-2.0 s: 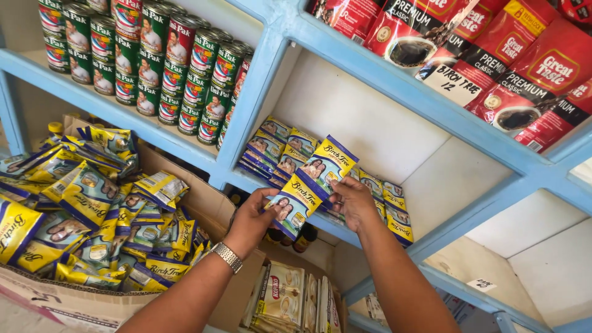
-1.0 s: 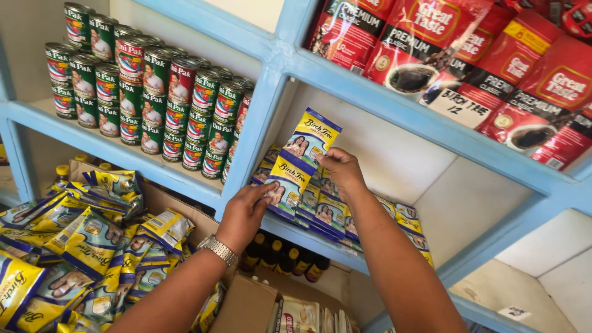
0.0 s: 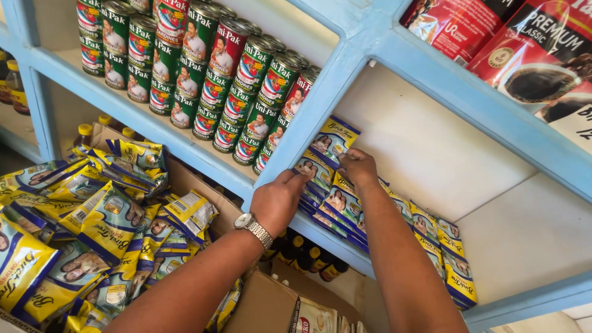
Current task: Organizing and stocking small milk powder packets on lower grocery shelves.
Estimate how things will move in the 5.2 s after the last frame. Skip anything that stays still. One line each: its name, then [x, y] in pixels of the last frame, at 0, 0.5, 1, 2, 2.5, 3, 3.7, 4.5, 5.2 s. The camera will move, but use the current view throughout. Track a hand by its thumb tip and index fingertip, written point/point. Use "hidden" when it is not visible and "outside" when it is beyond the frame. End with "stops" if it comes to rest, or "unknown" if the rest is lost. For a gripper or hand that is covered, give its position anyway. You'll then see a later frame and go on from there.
yellow Birch Tree twin milk sachet: hidden hidden hidden [245, 298] [347, 313] [360, 323] [350, 332] [341, 327] outside
left hand: [301, 187]/[306, 179] [299, 192]/[309, 181] [234, 235]/[236, 232] [246, 286]/[249, 284] [344, 291]/[346, 294] [362, 325]/[363, 326] [355, 324]/[357, 314] [349, 318]/[352, 309] [352, 324]/[349, 318]
right hand: [340, 155]/[343, 156] [323, 151]/[325, 142] [317, 218]/[319, 205] outside outside outside/[356, 316] outside/[362, 319] outside/[340, 321] [363, 327]/[361, 315]

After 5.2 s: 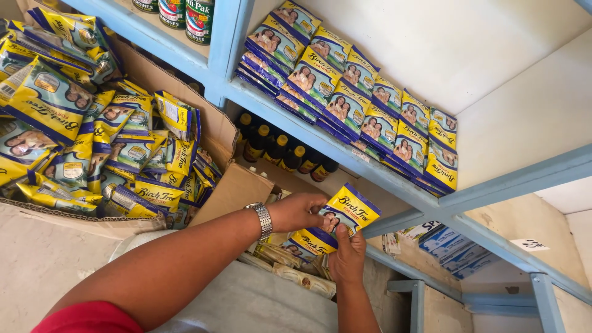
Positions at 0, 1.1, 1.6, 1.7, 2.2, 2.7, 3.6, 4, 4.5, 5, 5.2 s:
yellow Birch Tree twin milk sachet: [330, 231] [320, 215] [322, 212] [322, 210] [323, 210] [320, 217] [354, 218] [364, 218] [394, 213] [479, 157] [498, 145]
left hand: [330, 223]/[327, 218] [323, 202]/[325, 197] [324, 199]/[328, 191] [323, 199]/[326, 192] [321, 198]/[322, 192] [324, 209]/[328, 204] [320, 242]/[346, 226] [331, 243]/[353, 231] [353, 241]/[372, 229] [436, 199]/[454, 181] [451, 184]/[475, 167]
right hand: [341, 226]/[341, 215] [292, 248]/[295, 231] [298, 248]/[296, 239] [300, 244]/[297, 236] [306, 241]/[303, 231] [327, 229]/[324, 218] [366, 223]/[364, 215] [379, 221]/[376, 216] [414, 212]/[447, 193] [495, 147]/[510, 133] [515, 136]/[528, 124]

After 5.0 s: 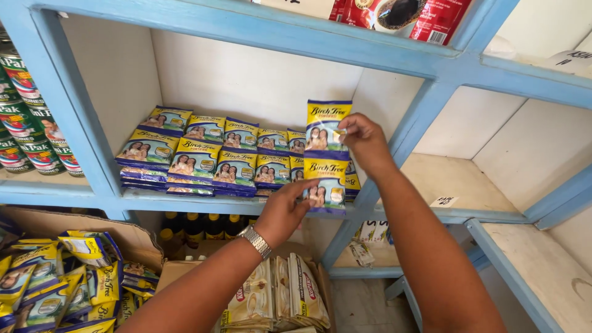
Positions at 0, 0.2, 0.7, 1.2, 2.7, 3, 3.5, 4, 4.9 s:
yellow Birch Tree twin milk sachet: [327, 155] [331, 140] [338, 138] [332, 144] [348, 145] stops
left hand: [311, 205]/[317, 184] [316, 187]/[323, 166] [333, 173]/[335, 156] [328, 170]/[330, 160] [219, 233]/[222, 230] [155, 223]/[157, 215] [166, 262]/[169, 258] [148, 275]/[154, 269] [156, 241]/[154, 239]
right hand: [339, 140]/[340, 126] [347, 125]/[346, 113] [350, 119]/[342, 110] [343, 122]/[338, 114] [341, 141]/[335, 132] [311, 151]/[306, 140] [275, 276]/[271, 272] [283, 273]/[279, 267] [273, 286]/[267, 283]

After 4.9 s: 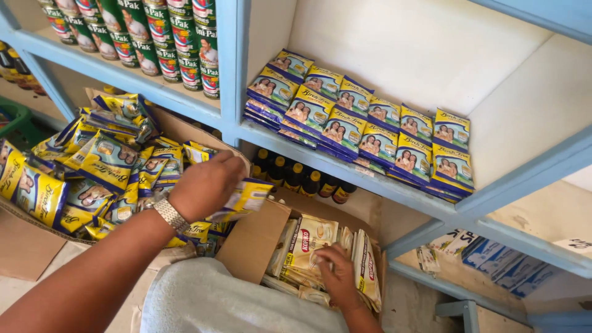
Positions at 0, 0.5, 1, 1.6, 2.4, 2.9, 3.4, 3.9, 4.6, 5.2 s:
yellow Birch Tree twin milk sachet: [239, 201] [371, 258] [338, 265] [331, 251] [314, 247] [324, 241] [310, 241] [334, 231] [330, 237] [336, 236]
left hand: [239, 175]/[238, 173] [346, 281]/[352, 276] [328, 238]/[333, 225] [332, 242]/[326, 239] [315, 211]/[319, 210] [320, 230]/[322, 223] [305, 231]/[314, 223] [322, 224]/[327, 219] [320, 231]/[325, 227] [328, 227]/[325, 226]
right hand: [319, 258]/[315, 254] [396, 241]/[366, 234] [362, 250]/[349, 240] [335, 249]/[336, 247] [327, 250]/[320, 242] [340, 244]/[336, 231] [325, 242]/[320, 230] [346, 219]/[347, 208] [341, 225]/[340, 214] [343, 229]/[347, 219]

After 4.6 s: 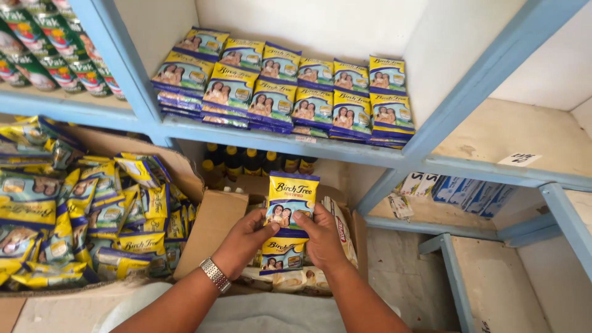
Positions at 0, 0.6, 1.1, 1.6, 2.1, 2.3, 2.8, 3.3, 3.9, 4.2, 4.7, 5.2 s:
yellow Birch Tree twin milk sachet: [289, 229] [297, 224] [282, 221] [277, 218] [273, 214] [273, 213] [271, 216] [274, 215] [289, 229] [283, 234] [291, 239] [301, 234]
left hand: [277, 226]/[282, 219] [287, 217]/[285, 216] [275, 202]/[277, 194] [269, 198]/[273, 190] [264, 194]/[267, 185] [262, 191]/[265, 182] [264, 194]/[267, 185] [263, 194]/[268, 184] [283, 219]/[287, 210] [282, 218]/[285, 212] [288, 224]/[288, 220] [294, 238]/[288, 229]
right hand: [296, 214]/[294, 203] [303, 214]/[305, 203] [277, 249]/[274, 233] [282, 254]/[274, 238] [284, 255]/[276, 241] [287, 244]/[279, 235] [263, 263]/[262, 241] [274, 252]/[272, 234] [309, 217]/[306, 207] [301, 222]/[299, 211] [311, 218]/[305, 215] [338, 207]/[321, 208]

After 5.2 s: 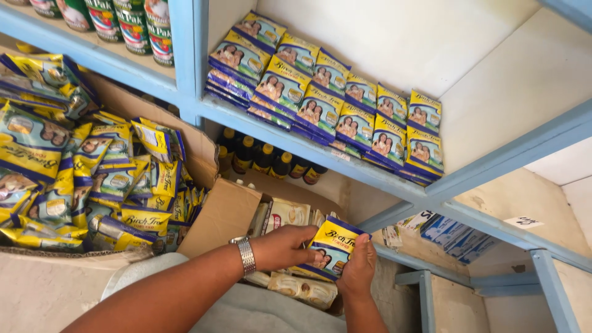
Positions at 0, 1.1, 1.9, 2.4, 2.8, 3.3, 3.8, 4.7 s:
yellow Birch Tree twin milk sachet: [326, 256] [312, 218] [374, 156] [396, 130] [404, 117] [400, 113] [404, 115] [415, 118]
left hand: [323, 260]/[315, 248] [309, 218]/[314, 194] [382, 149]/[391, 110] [406, 117]/[415, 108] [413, 103]/[419, 96] [408, 100]/[410, 96] [419, 107]/[415, 104] [357, 151]/[358, 144]
right hand: [367, 237]/[347, 233] [324, 243]/[317, 236] [387, 223]/[389, 216] [411, 184]/[417, 172] [415, 163]/[421, 154] [417, 156]/[422, 145] [414, 158]/[424, 144] [413, 170]/[444, 152]

